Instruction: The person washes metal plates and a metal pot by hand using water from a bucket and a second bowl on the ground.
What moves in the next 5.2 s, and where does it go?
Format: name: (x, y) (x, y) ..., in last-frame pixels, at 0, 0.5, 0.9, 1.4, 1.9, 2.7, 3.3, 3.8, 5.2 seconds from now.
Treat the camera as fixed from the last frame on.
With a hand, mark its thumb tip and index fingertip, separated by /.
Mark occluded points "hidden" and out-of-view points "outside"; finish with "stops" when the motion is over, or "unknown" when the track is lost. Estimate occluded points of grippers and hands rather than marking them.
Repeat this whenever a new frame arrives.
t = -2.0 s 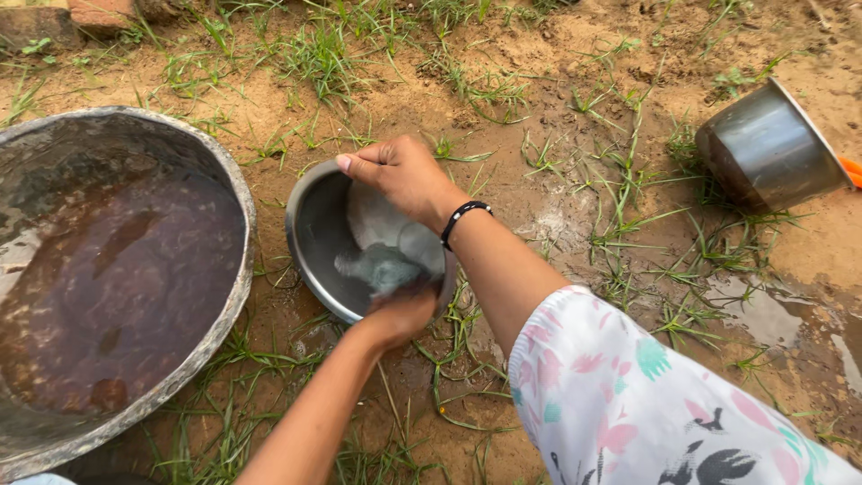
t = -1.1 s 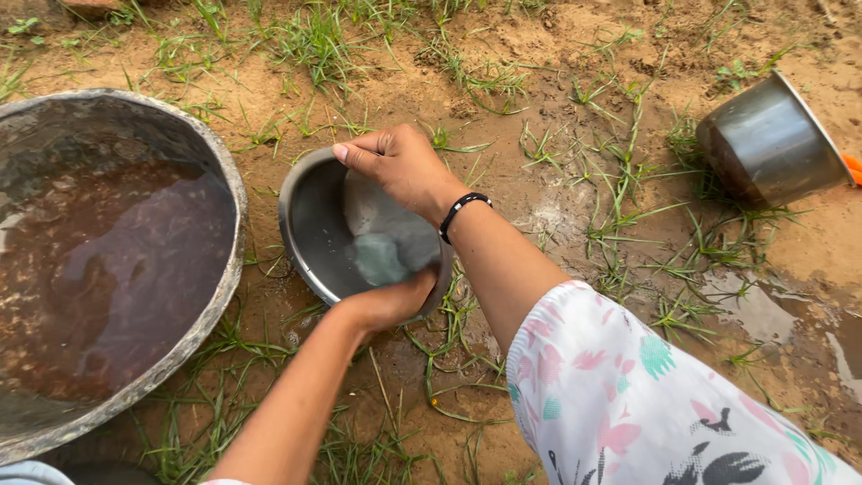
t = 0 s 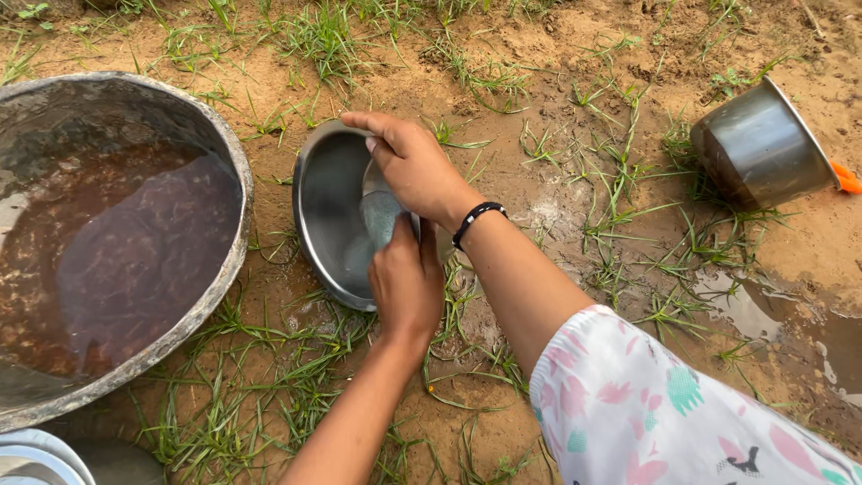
wide steel pot with flat rim: (369, 216) (392, 241) (387, 243) (389, 241) (387, 242) (385, 248) (385, 249) (386, 237) (387, 241)
left hand: (440, 224)/(431, 235) (424, 295)/(418, 278) (412, 276)/(380, 223) (408, 295)/(388, 269) (446, 250)/(447, 239) (440, 226)/(480, 222) (443, 255)/(437, 252) (452, 211)/(469, 205) (468, 287)/(475, 282)
right hand: (369, 136)/(343, 113) (351, 151)/(338, 151) (340, 157)/(327, 156) (344, 161)/(331, 159) (343, 160)/(332, 157) (336, 170)/(324, 167) (340, 168)/(328, 165) (330, 171)/(317, 169) (341, 163)/(329, 158)

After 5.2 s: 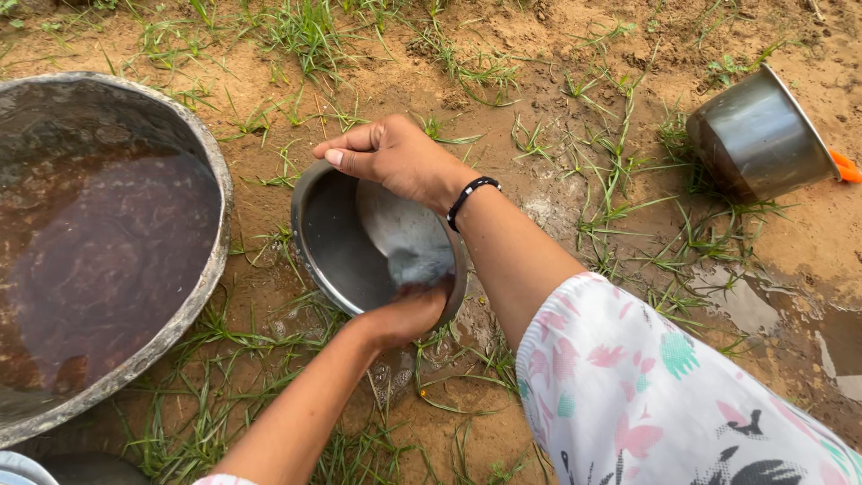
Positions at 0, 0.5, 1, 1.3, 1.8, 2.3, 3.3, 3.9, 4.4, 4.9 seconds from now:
wide steel pot with flat rim: (377, 240) (374, 242) (371, 242) (378, 242) (373, 239) (390, 207) (370, 225) (341, 200) (398, 229) (329, 195)
left hand: (462, 287)/(471, 281) (390, 297)/(396, 276) (382, 208)/(378, 215) (450, 201)/(462, 197) (435, 254)/(438, 254) (413, 227)/(414, 236) (262, 203)/(301, 193) (238, 235)/(278, 218) (287, 241)/(329, 226) (235, 236)/(280, 213)
right hand: (327, 159)/(315, 153) (321, 156)/(307, 149) (323, 160)/(307, 155) (332, 161)/(318, 155) (328, 158)/(316, 154) (371, 119)/(358, 135) (308, 162)/(316, 142) (405, 140)/(438, 107) (297, 127)/(325, 104) (390, 158)/(394, 109)

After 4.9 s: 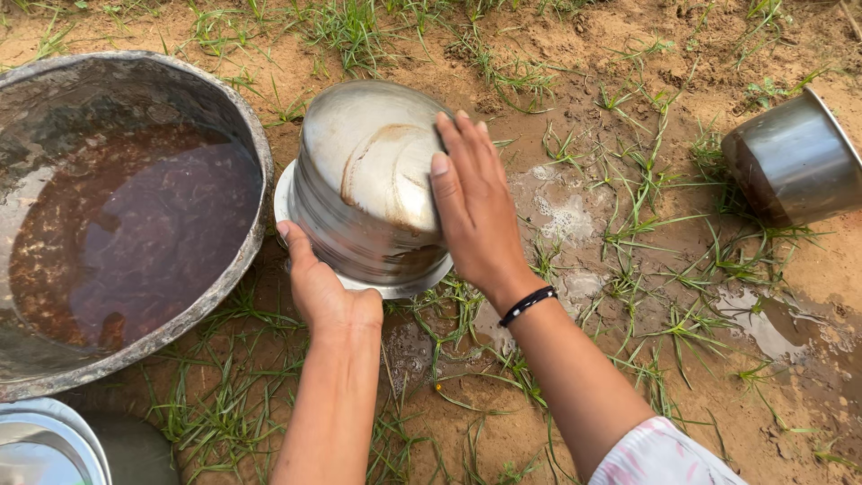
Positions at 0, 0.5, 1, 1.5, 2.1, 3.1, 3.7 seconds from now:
wide steel pot with flat rim: (372, 191) (422, 220) (448, 220) (417, 179) (424, 200) (436, 257) (425, 252)
left hand: (279, 223)/(319, 205) (312, 169)/(347, 234) (267, 142)/(305, 220) (234, 166)/(305, 169) (312, 136)/(344, 217) (246, 168)/(331, 235) (338, 148)/(338, 244)
right hand: (438, 160)/(444, 115) (390, 127)/(409, 127) (500, 180)/(476, 215) (528, 169)/(476, 194) (386, 134)/(432, 84) (490, 173)/(470, 203) (480, 153)/(450, 186)

